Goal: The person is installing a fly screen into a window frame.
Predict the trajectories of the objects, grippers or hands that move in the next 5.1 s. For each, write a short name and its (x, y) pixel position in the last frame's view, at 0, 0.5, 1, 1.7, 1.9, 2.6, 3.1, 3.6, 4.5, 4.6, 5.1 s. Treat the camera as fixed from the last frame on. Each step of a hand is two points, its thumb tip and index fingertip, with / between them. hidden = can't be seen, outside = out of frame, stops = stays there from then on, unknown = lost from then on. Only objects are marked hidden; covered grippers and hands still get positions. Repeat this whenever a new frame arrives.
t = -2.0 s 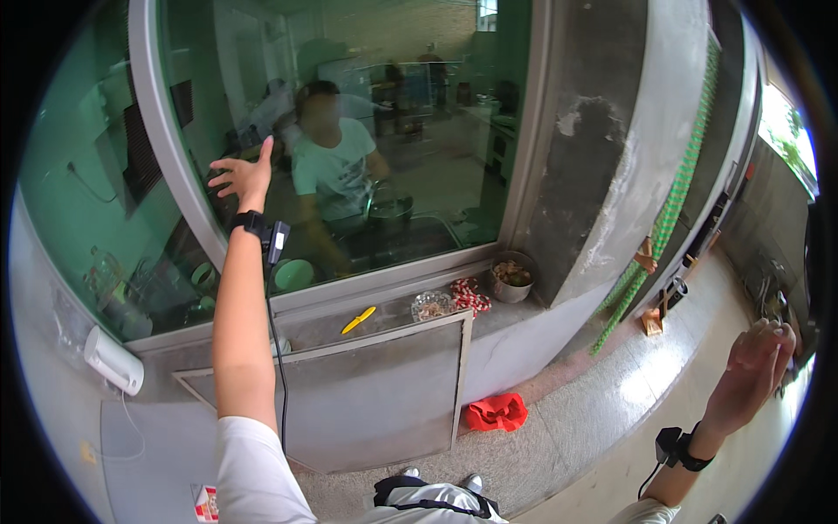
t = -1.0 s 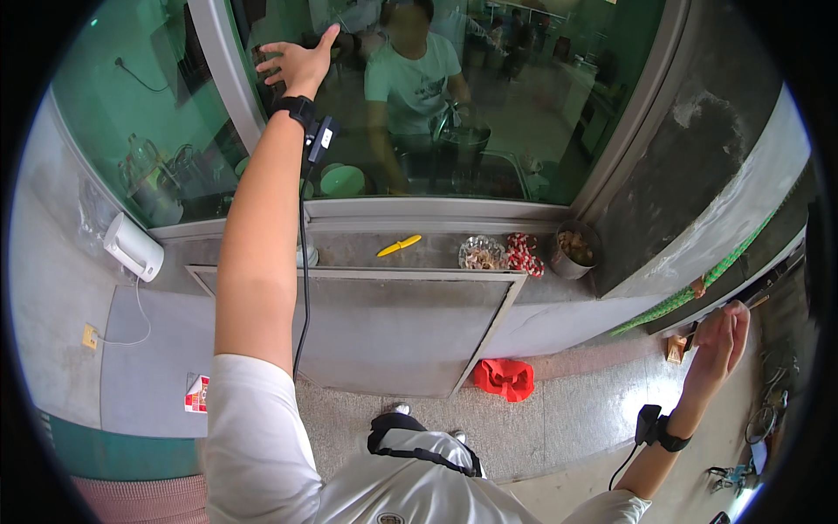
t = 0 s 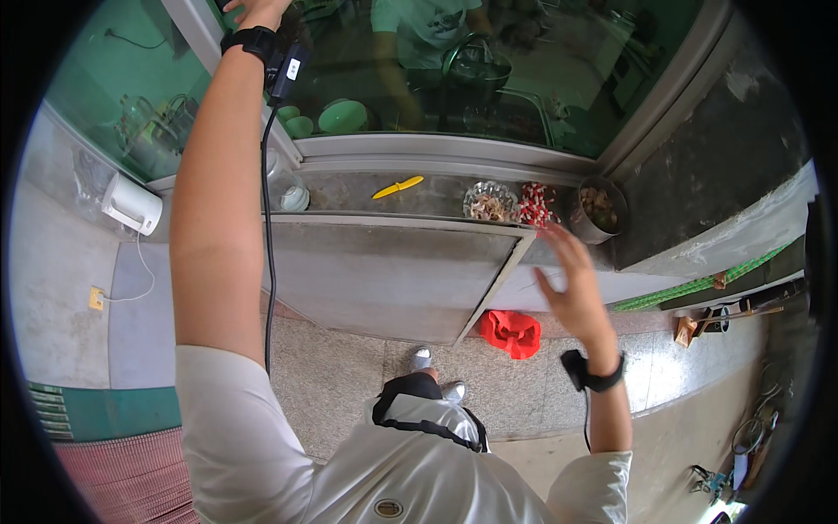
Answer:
green glass sliding window panel: (452, 65) (452, 65) (452, 65) (452, 65) (452, 65) (452, 65) (515, 8) (475, 43) (507, 30) (513, 36) (515, 39)
right hand: (547, 265)/(551, 226) (503, 353)/(501, 305) (506, 272)/(496, 227) (590, 175)/(601, 151) (652, 112)/(658, 102) (570, 85)/(626, 54) (552, 84)/(624, 52) (535, 84)/(599, 43) (560, 102)/(623, 65) stops

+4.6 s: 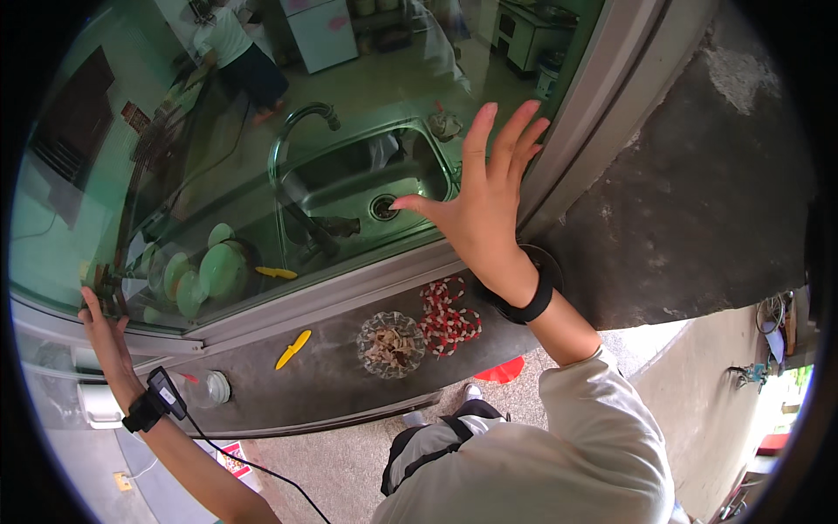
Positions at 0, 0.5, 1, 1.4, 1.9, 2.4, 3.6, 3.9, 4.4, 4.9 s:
green glass sliding window panel: (288, 144) (292, 142) (303, 150) (295, 138) (245, 107) (216, 136) (127, 265) (106, 313) (62, 330) (63, 342)
left hand: (81, 289)/(95, 294) (77, 295)/(90, 295) (75, 298)/(89, 296) (79, 295)/(91, 293) (99, 311)/(100, 308) (210, 492)/(216, 486) outside/(268, 521) outside outside outside/(283, 521)
right hand: (406, 199)/(484, 100) (404, 200)/(480, 99) (398, 205)/(464, 102) (401, 211)/(476, 107) (527, 153)/(577, 122) (525, 150)/(573, 119) (274, 250)/(263, 200) (168, 292)/(170, 256) (97, 305)/(117, 300) (84, 320)/(107, 300)

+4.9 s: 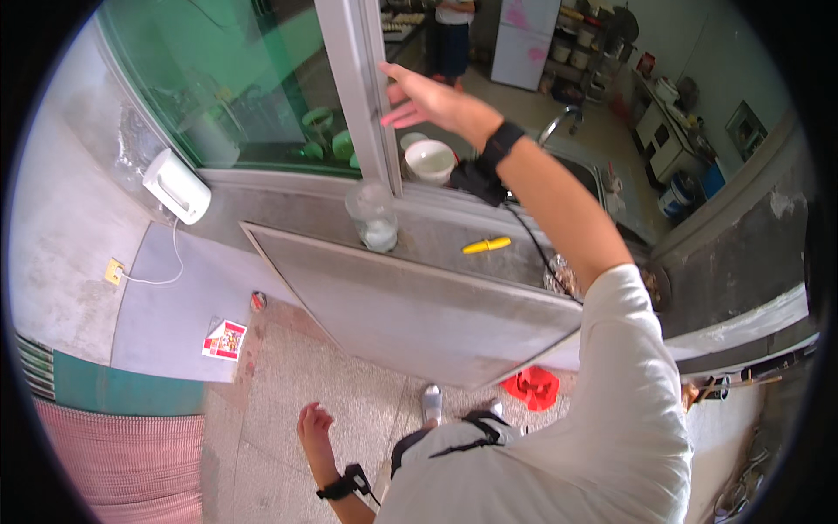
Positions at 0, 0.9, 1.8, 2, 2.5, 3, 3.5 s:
metal-framed fly screen: (406, 312) (406, 312) (389, 372) (405, 363) (443, 409) outside hidden
green glass sliding window panel: (249, 79) (243, 95) (243, 95) (243, 95) (243, 95) hidden hidden
left hand: (311, 410)/(320, 404) (358, 398)/(356, 389) (342, 485)/(346, 478) (330, 484)/(335, 477) (272, 378)/(282, 370) (483, 451)/(500, 445) (554, 462)/(558, 470)
right hand: (389, 68)/(390, 85) (482, 300)/(491, 288) (447, 395)/(461, 389) (469, 385)/(484, 379) (665, 522)/(677, 518) unknown

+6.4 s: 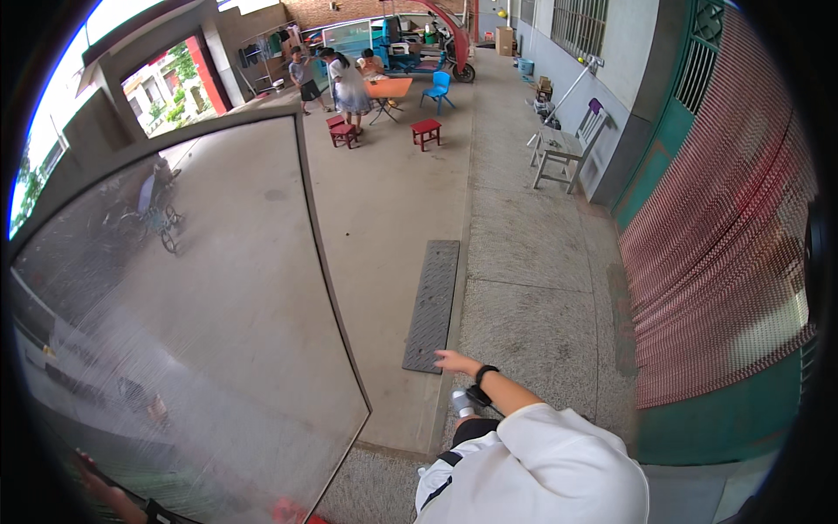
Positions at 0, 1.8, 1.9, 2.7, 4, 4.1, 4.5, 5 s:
metal-framed fly screen: (196, 327) (414, 137) (414, 137) (408, 137) (407, 135) (407, 137) (400, 143) (385, 159)
left hand: (74, 455)/(73, 447) (383, 129)/(385, 137) (383, 130)/(386, 138) (382, 136)/(385, 145) (383, 136)/(386, 145) (382, 138)/(385, 146) (379, 147)/(382, 154) (369, 172)/(369, 178)
right hand: (435, 362)/(435, 352) (561, 184)/(559, 187) (559, 183)/(558, 187) (552, 179)/(553, 183) (552, 175)/(551, 179) (551, 175)/(550, 178) (549, 175)/(549, 179) (543, 171)/(542, 174)

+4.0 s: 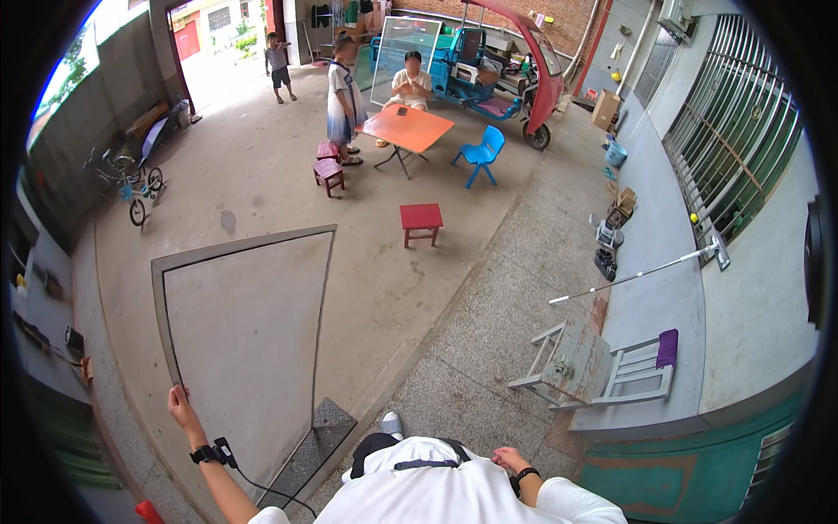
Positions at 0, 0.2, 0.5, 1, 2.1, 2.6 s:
metal-framed fly screen: (251, 347) (248, 353) (235, 359) (220, 365) hidden hidden
left hand: (177, 382)/(185, 389) (175, 386)/(183, 392) (169, 399)/(178, 402) (162, 420)/(168, 418) unknown
right hand: (496, 449)/(493, 450) (495, 448)/(493, 448) (493, 447)/(491, 449) (489, 436)/(486, 438) (254, 407)/(257, 400) (125, 493)/(122, 484)

